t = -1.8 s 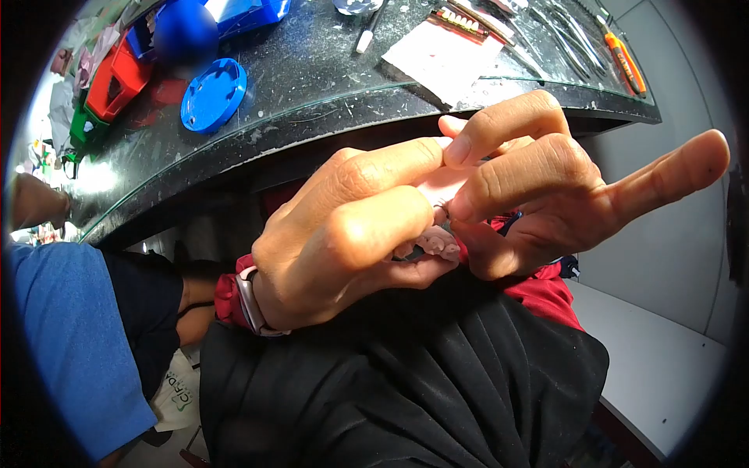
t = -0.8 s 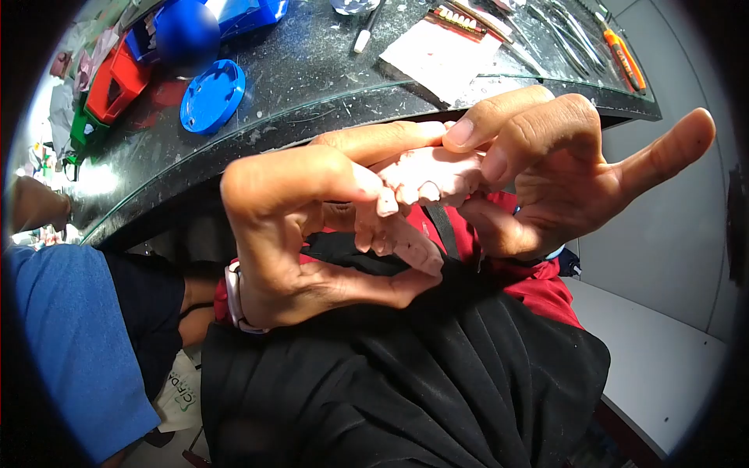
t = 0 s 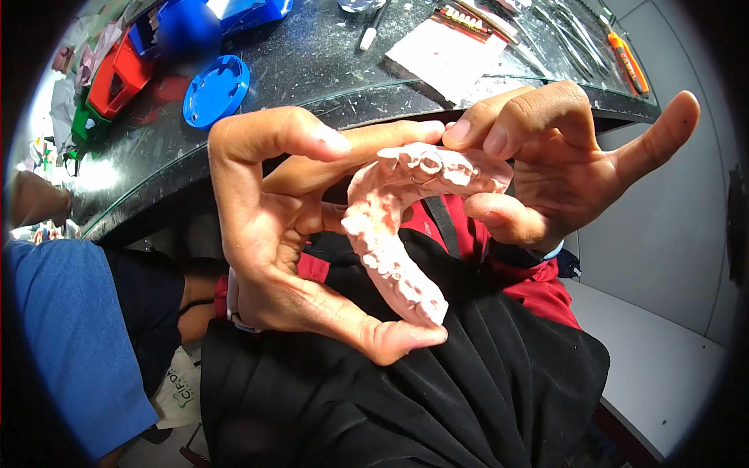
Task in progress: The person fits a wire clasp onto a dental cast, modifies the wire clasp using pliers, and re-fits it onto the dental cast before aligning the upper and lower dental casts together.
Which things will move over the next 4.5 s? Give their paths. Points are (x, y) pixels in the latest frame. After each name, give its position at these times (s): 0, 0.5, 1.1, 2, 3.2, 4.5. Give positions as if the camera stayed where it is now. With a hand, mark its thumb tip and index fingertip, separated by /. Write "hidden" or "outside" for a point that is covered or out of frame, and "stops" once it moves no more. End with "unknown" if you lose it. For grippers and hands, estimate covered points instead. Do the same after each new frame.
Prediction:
pink dental cast: (396, 208) (387, 209) (410, 205) (431, 220) (382, 237) (388, 213)
small wire clasp: (429, 164) (415, 164) (421, 182) (427, 239) (401, 250) (441, 181)
left hand: (429, 353)/(304, 127) (419, 361)/(296, 110) (432, 308)/(335, 120) (405, 290)/(362, 213) (391, 321)/(234, 119) (293, 403)/(364, 133)
right hand: (479, 232)/(694, 111) (460, 242)/(695, 124) (491, 237)/(696, 126) (508, 268)/(699, 153) (429, 302)/(670, 176) (449, 324)/(667, 173)

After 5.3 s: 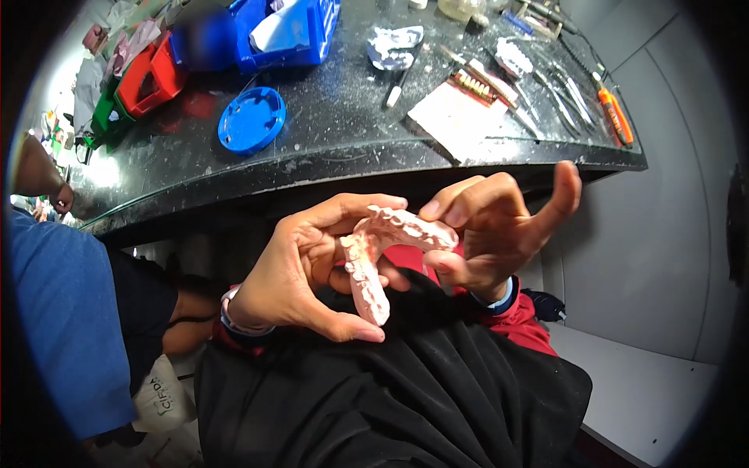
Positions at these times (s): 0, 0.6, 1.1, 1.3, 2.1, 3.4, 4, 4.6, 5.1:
pink dental cast: (380, 243) (310, 197) (296, 207) (302, 212) (299, 188) (334, 202) (350, 212) (364, 180) (443, 277)
pale blue dental cast: (513, 57) (513, 57) (513, 57) (513, 57) (513, 57) (529, 170) (399, 191) (416, 140) (461, 183)
small wire clasp: (398, 219) hidden hidden hidden hidden hidden hidden hidden (453, 251)
left hand: (377, 339)/(400, 201) (333, 268)/(317, 149) (325, 276)/(302, 153) (332, 277)/(307, 150) (307, 244)/(296, 141) (319, 230)/(326, 149) (356, 246)/(346, 163) (409, 241)/(333, 171) (460, 285)/(464, 86)
right hand: (416, 269)/(569, 162) (558, 101)/(564, 93) (434, 169)/(436, 155) (434, 166)/(436, 152) (520, 66)/(537, 43) (503, 278)/(537, 58) (424, 249)/(354, 155) (393, 212)/(415, 122) (459, 304)/(521, 131)

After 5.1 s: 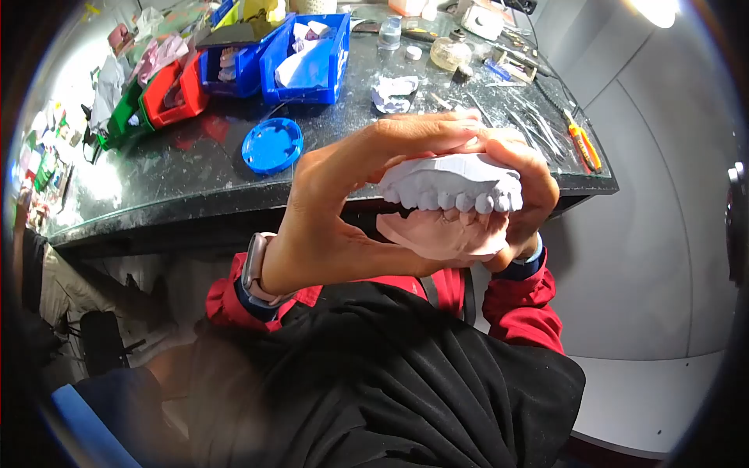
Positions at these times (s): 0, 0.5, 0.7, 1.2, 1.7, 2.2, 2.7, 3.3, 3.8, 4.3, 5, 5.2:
pink dental cast: (445, 235) (509, 139) (526, 142) (493, 137) (495, 148) (472, 154) (453, 206) (496, 164) (486, 162) (484, 164) stops
pale blue dental cast: (452, 184) (470, 99) (480, 103) (428, 109) (422, 110) (399, 116) (369, 168) (417, 134) (413, 133) (411, 134) stops
left hand: (455, 256)/(455, 120) (525, 157)/(495, 55) (542, 192)/(517, 67) (482, 156)/(437, 54) (482, 173)/(433, 75) (388, 188)/(404, 90) (386, 154)/(381, 152) (439, 242)/(458, 69) (466, 209)/(440, 67) (468, 216)/(440, 72) (487, 202)/(427, 74) (451, 203)/(420, 76)
right hand: (456, 264)/(484, 142) (493, 199)/(523, 102) (487, 184)/(526, 106) (421, 192)/(524, 107) (437, 210)/(523, 112) (418, 199)/(507, 127) (411, 227)/(491, 200) (438, 229)/(517, 125) (418, 240)/(512, 121) (421, 245)/(511, 122) stops

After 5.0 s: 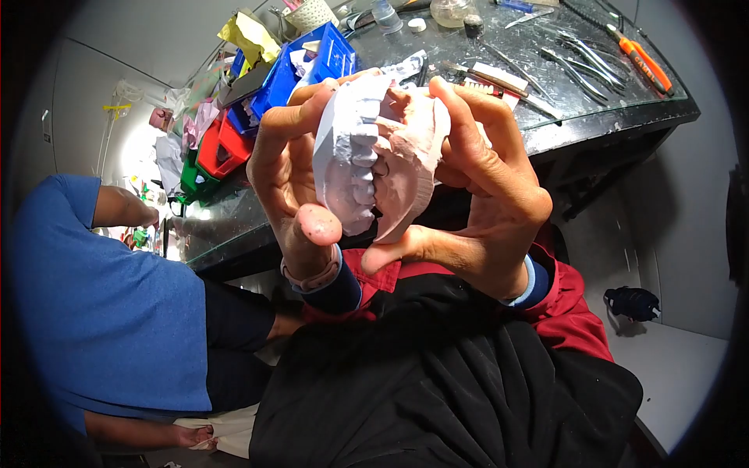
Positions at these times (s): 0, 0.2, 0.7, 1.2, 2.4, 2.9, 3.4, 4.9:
pink dental cast: (410, 161) (410, 162) (406, 165) (407, 160) (399, 169) (389, 188) (378, 245) (404, 181)
pale blue dental cast: (348, 152) (348, 153) (344, 153) (346, 148) (352, 134) (356, 134) (357, 192) (354, 144)
left hand: (327, 239)/(324, 83) (320, 239)/(325, 87) (293, 275)/(320, 92) (318, 209)/(335, 93) (288, 220)/(302, 76) (285, 229)/(291, 94) (234, 250)/(254, 182) (465, 199)/(337, 50)
right hand: (372, 266)/(431, 89) (371, 269)/(429, 91) (368, 270)/(442, 87) (368, 264)/(442, 83) (368, 240)/(444, 114) (370, 232)/(416, 155) (351, 225)/(373, 269) (384, 217)/(448, 129)

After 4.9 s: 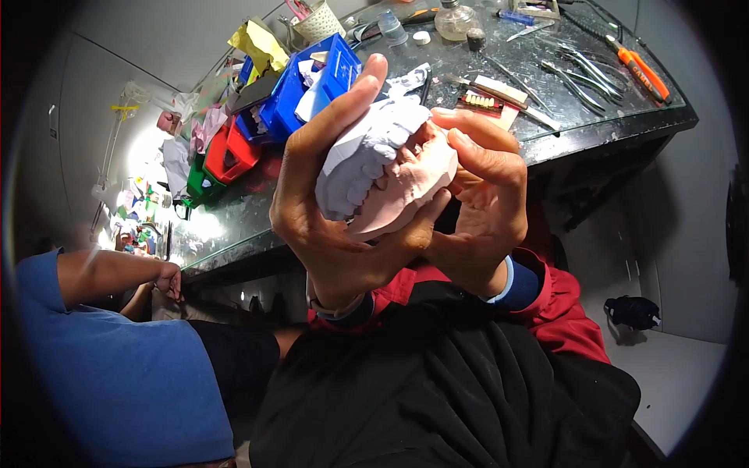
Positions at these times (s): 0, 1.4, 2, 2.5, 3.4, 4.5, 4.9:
pink dental cast: (407, 187) (404, 201) (428, 181) (425, 175) (421, 214) (409, 236) (413, 241)
pale blue dental cast: (363, 152) (365, 164) (393, 170) (390, 179) (380, 137) (372, 134) (372, 134)
small wire clasp: hidden hidden hidden hidden (435, 205) (421, 218) (429, 228)
left hand: (462, 203)/(349, 66) (442, 197)/(357, 69) (448, 156)/(397, 64) (402, 245)/(360, 124) (394, 152)/(375, 114) (437, 303)/(396, 185) (439, 291)/(408, 207)
right hand: (388, 220)/(448, 140) (407, 206)/(444, 152) (385, 292)/(449, 118) (412, 226)/(413, 121) (482, 190)/(396, 201) (466, 206)/(424, 185) (423, 239)/(430, 209)

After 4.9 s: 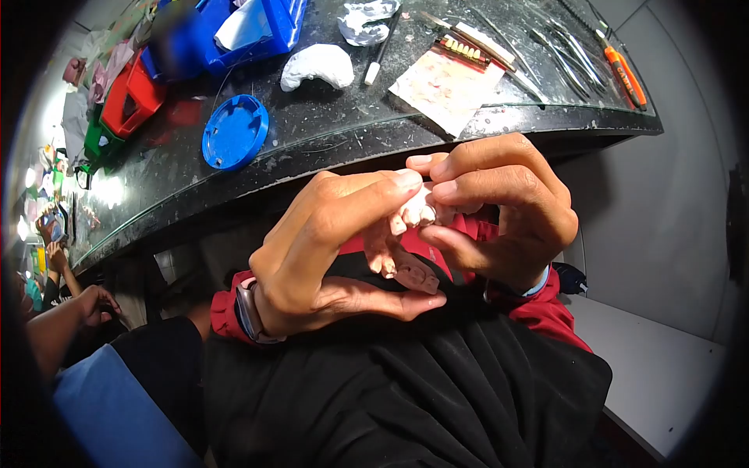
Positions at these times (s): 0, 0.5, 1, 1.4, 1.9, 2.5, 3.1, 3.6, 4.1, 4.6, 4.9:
pink dental cast: (404, 232) (407, 238) (408, 243) (411, 251) (417, 244) (421, 247) (424, 249) (412, 247) (412, 247) (433, 250) (432, 248)
small wire clasp: (428, 213) (417, 227) (422, 233) (426, 238) (430, 243) (432, 245) (435, 245) (428, 227) (430, 226) (441, 262) (436, 258)
left hand: (427, 292)/(414, 185) (427, 293)/(423, 206) (421, 292)/(417, 223) (433, 294)/(425, 238) (428, 286)/(433, 236) (433, 297)/(428, 235) (432, 287)/(429, 239) (433, 318)/(417, 213) (433, 317)/(416, 215) (437, 289)/(412, 259) (432, 273)/(436, 259)
right hand: (413, 225)/(441, 188) (404, 245)/(428, 207) (415, 236)/(425, 211) (412, 258)/(426, 221) (417, 255)/(443, 222) (406, 247)/(442, 220) (418, 259)/(451, 220) (418, 230)/(443, 204) (436, 230)/(447, 200) (443, 297)/(464, 241) (407, 263)/(449, 232)

